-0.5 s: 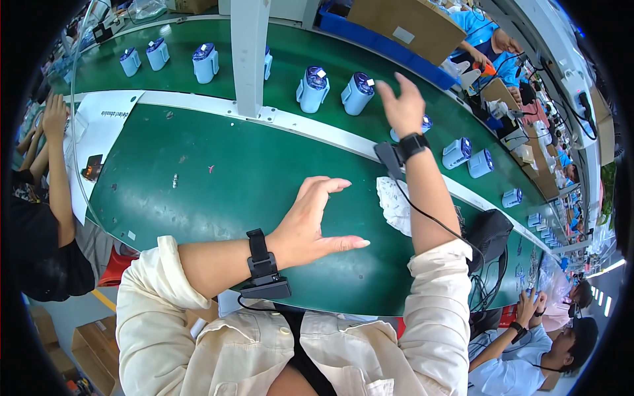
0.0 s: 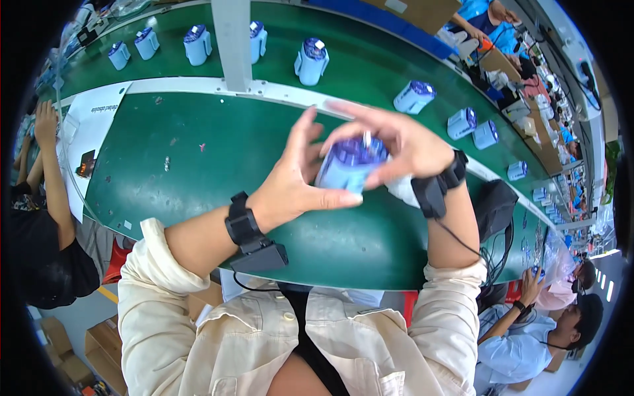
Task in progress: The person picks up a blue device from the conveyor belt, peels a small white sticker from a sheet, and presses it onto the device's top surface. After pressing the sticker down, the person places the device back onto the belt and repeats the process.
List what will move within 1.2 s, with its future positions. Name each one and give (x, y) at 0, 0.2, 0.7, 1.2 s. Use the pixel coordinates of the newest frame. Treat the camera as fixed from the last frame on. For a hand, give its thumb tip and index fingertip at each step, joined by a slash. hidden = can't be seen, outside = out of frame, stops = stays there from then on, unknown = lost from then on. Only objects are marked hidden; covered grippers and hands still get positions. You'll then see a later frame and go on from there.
light blue device with purple top: (351, 164) (351, 198) (342, 199) (340, 206)
left hand: (353, 194)/(318, 116) (359, 238)/(350, 140) (351, 222)/(355, 155) (353, 237)/(352, 162)
right hand: (369, 181)/(337, 101) (372, 236)/(351, 155) (371, 196)/(375, 187) (371, 194)/(375, 178)

